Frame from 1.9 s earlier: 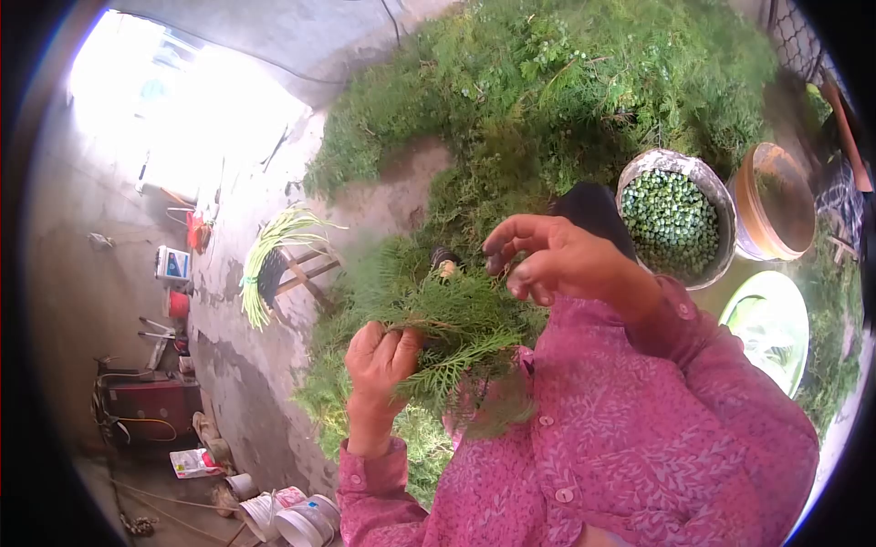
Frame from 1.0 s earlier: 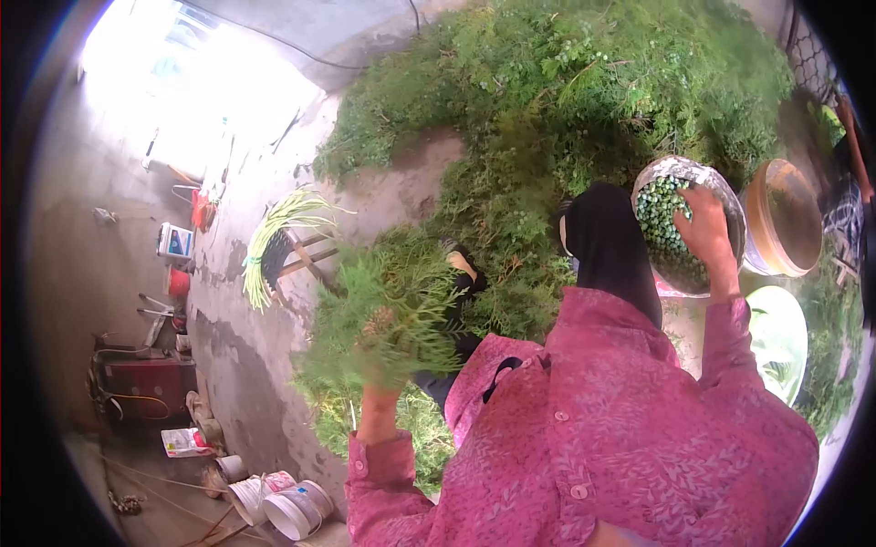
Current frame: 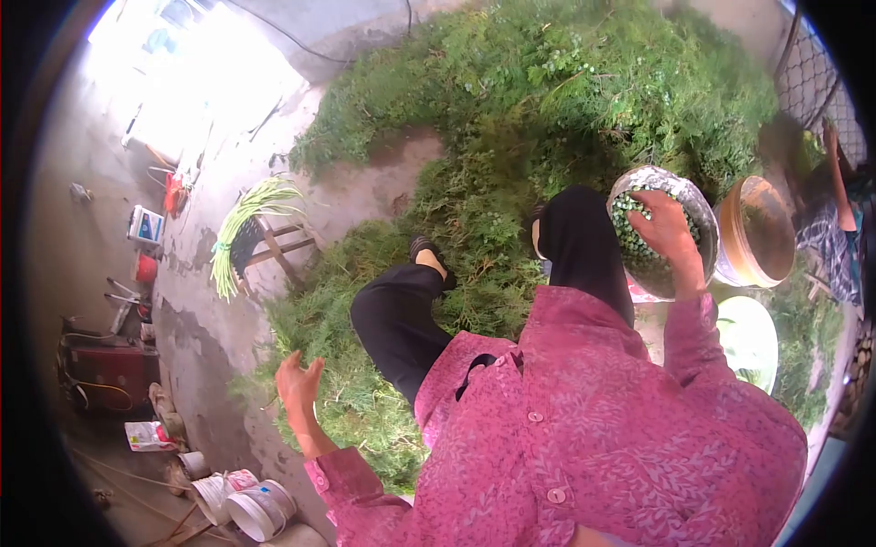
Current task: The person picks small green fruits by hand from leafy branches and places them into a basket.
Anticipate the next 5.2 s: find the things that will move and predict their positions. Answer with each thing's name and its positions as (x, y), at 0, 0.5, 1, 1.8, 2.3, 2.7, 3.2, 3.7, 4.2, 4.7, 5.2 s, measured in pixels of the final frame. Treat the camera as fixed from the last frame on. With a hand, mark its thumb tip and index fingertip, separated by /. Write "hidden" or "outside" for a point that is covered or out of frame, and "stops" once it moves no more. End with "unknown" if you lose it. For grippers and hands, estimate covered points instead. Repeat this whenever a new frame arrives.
small cypress sprig: hidden hidden hidden hidden hidden (465, 246) (417, 184) (413, 166) (409, 158) (410, 155) (400, 156)
left hand: (317, 362)/(296, 355) (371, 236)/(352, 223) (402, 174)/(390, 167) (413, 178)/(403, 173) (406, 175)/(396, 170) (411, 179)/(401, 176) (425, 170)/(416, 178) (403, 163)/(407, 161) (405, 156)/(407, 153) (417, 157)/(414, 156) (405, 160)/(404, 159)
right hand: (634, 213)/(637, 196) (479, 215)/(480, 206) (470, 269)/(480, 265) (476, 266)/(486, 266) (470, 260)/(479, 266) (467, 243)/(473, 247) (416, 197)/(415, 187) (431, 130)/(430, 131) (422, 146)/(420, 152) (421, 143)/(420, 142) (417, 127)/(416, 133)

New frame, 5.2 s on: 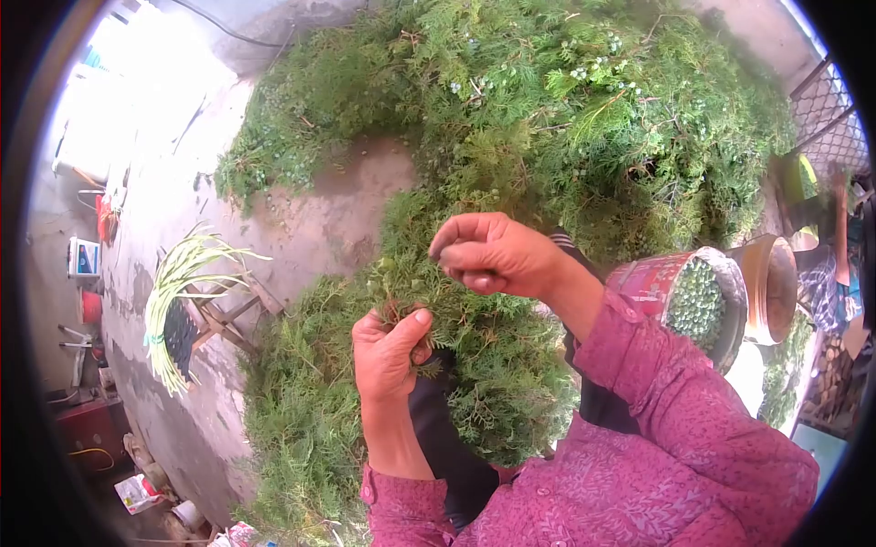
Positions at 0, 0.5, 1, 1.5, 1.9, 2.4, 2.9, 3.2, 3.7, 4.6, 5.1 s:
small cypress sprig: (409, 298) (415, 295) (446, 313) (448, 326) (450, 330) hidden hidden hidden hidden hidden hidden
cypress sprig: hidden hidden hidden hidden hidden hidden hidden hidden (454, 304) (381, 262) (406, 252)
left hand: (423, 311)/(418, 304) (432, 308)/(439, 307) (458, 326)/(465, 332) (460, 332)/(466, 344) (462, 342)/(469, 352) (504, 375)/(476, 329) (312, 303)/(337, 299) (295, 301)/(318, 293) (291, 306)/(313, 299) (357, 261)/(366, 260) (388, 253)/(390, 250)
right hand: (447, 250)/(439, 253) (431, 299)/(435, 300) (444, 266)/(437, 275) (441, 307)/(431, 299) (439, 291)/(436, 290) (732, 244)/(729, 240) (522, 291)/(522, 266) (444, 335)/(447, 319) (471, 291)/(462, 291) (434, 335)/(432, 328) (480, 272)/(467, 263)

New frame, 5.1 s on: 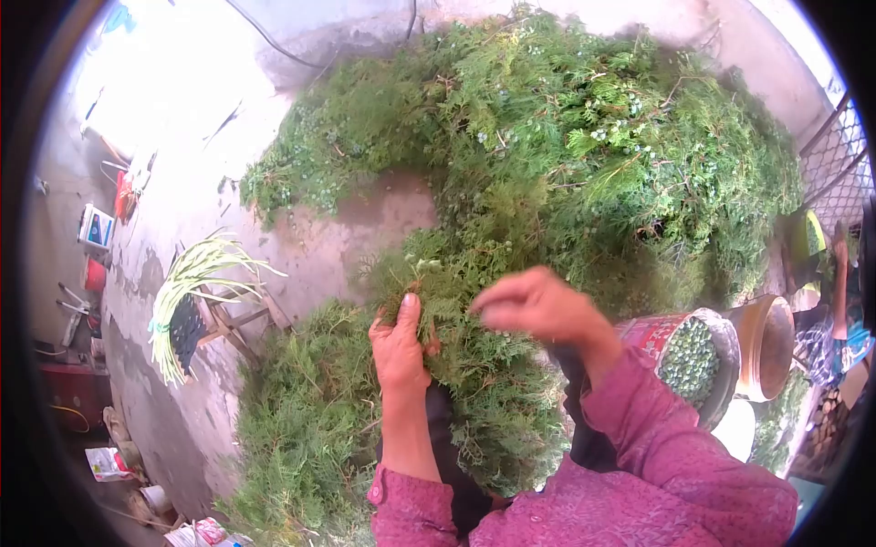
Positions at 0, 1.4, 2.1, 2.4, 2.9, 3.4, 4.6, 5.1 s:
cypress sprig: (424, 294) (465, 340) (470, 345) (463, 344) (453, 336) (491, 343) hidden hidden
handful of small green fruits: hidden (496, 303) (523, 260) (534, 242) (532, 240) (531, 238) hidden hidden
left hand: (408, 294)/(410, 291) (465, 354)/(462, 344) (464, 362)/(468, 349) (454, 362)/(455, 347) (440, 337)/(444, 334) (494, 367)/(496, 356) (347, 330)/(362, 322) (334, 319)/(350, 314)
right hand: (489, 321)/(478, 311) (479, 265)/(463, 278) (470, 284)/(466, 294) (533, 212)/(526, 226) (481, 302)/(465, 301) (532, 210)/(524, 223) (583, 318)/(591, 301) (488, 346)/(498, 325)

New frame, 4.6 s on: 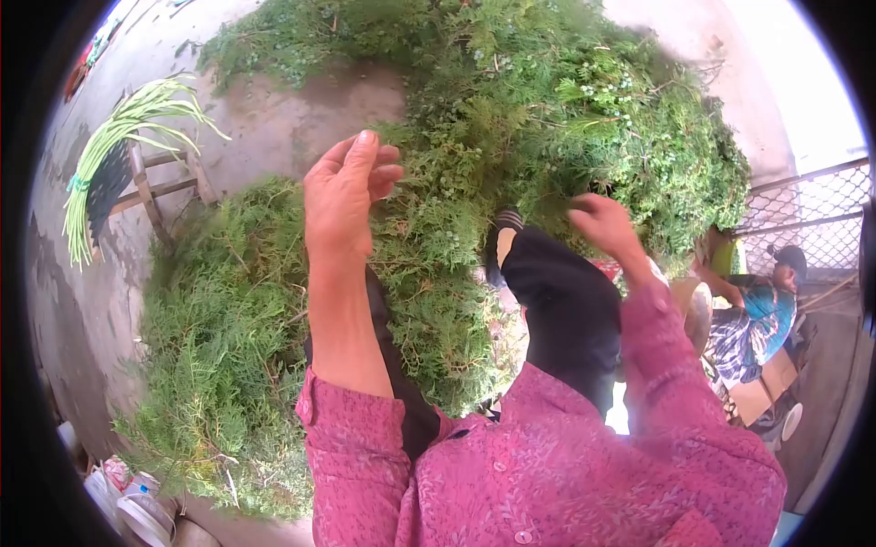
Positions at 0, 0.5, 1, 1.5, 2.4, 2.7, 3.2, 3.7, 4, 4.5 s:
leafy cypress branch: hidden hidden (469, 211) (491, 165) (495, 183) (510, 180) (493, 161) (457, 168) (473, 154) (489, 149)
handful of small green fruits: hidden hidden hidden hidden hidden hidden (562, 128) (539, 139) (532, 144) (519, 155)
left hand: (369, 135)/(379, 139) (352, 123)/(362, 131) (356, 125)/(367, 131) (464, 196)/(446, 146) (503, 191)/(496, 183) (506, 192)/(499, 180) (479, 184)/(475, 170) (376, 130)/(400, 148) (378, 138)/(403, 148) (427, 145)/(384, 120)
right hand: (573, 213)/(576, 204) (440, 245)/(453, 226) (471, 197)/(473, 197) (513, 145)/(496, 132) (512, 168)/(523, 105) (514, 152)/(520, 131) (564, 100)/(557, 106) (531, 113)/(526, 114) (516, 103)/(500, 116) (500, 116)/(497, 125)

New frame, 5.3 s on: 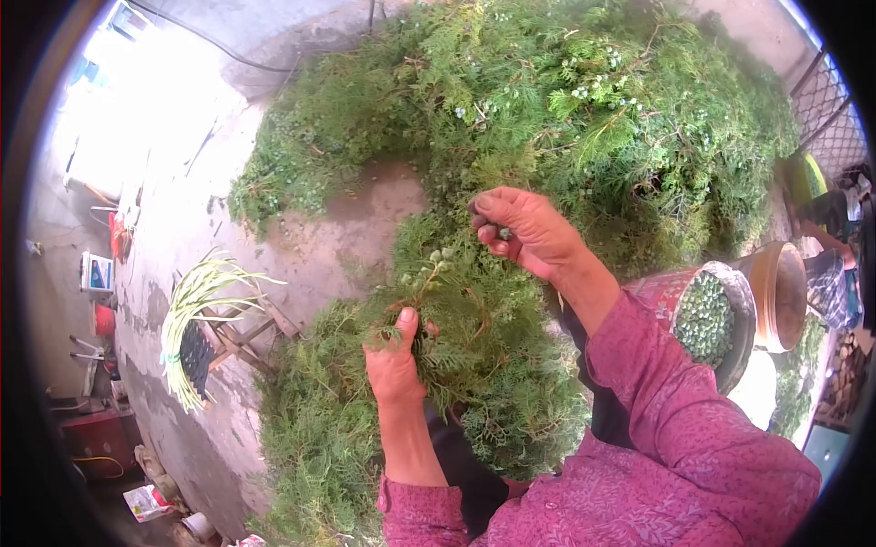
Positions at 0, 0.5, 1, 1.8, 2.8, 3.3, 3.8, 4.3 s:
leafy cypress branch: (441, 312) (450, 336) (444, 334) (440, 349) (432, 351) (424, 343) (444, 338) (494, 404)
handful of small green fruits: (502, 231) (501, 233) (500, 234) hidden hidden (485, 276) (601, 286) (698, 293)
left hand: (410, 310)/(400, 304) (418, 318)/(416, 312) (414, 332)/(405, 326) (425, 334)/(417, 326) (406, 319)/(404, 316) (418, 327)/(419, 327) (440, 332)/(442, 325) (455, 386)/(460, 381)
right hand: (484, 198)/(480, 209) (453, 295)/(441, 269) (486, 207)/(482, 216) (438, 320)/(433, 311) (436, 317)/(429, 296) (470, 255)/(461, 263) (443, 309)/(437, 296) (702, 263)/(689, 260)

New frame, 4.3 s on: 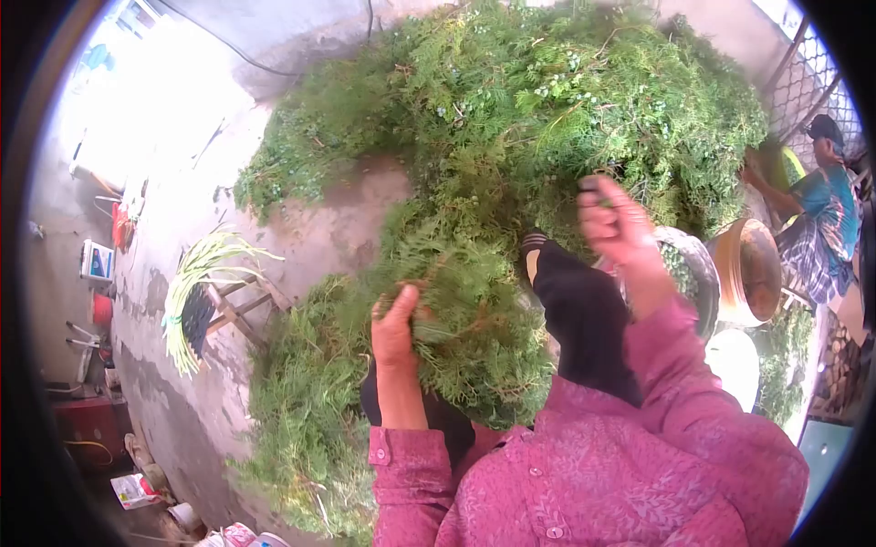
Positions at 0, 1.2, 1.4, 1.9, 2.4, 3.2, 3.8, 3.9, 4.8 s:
right hand: (601, 181)/(594, 183) (704, 308)/(697, 310) (691, 316)/(684, 319) (665, 323)/(659, 327) (649, 335)/(645, 341) (647, 334)/(641, 338) (643, 292)/(629, 295) unknown

